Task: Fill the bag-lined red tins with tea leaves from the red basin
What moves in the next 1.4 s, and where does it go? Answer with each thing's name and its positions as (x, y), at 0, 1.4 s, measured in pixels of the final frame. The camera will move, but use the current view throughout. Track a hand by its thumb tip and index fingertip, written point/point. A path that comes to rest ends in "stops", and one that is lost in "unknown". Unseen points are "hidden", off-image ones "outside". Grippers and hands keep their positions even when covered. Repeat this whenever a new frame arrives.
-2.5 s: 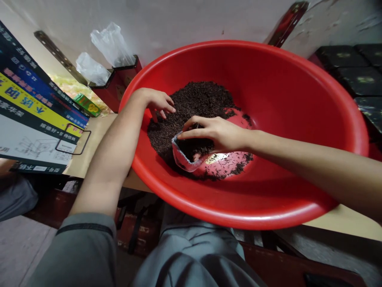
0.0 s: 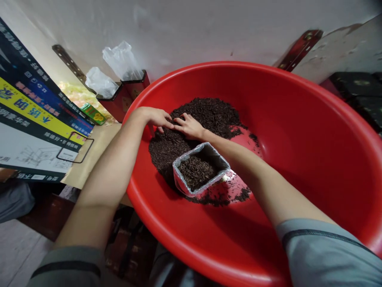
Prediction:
right hand: (182, 131)/(170, 126) (191, 167)/(181, 163)

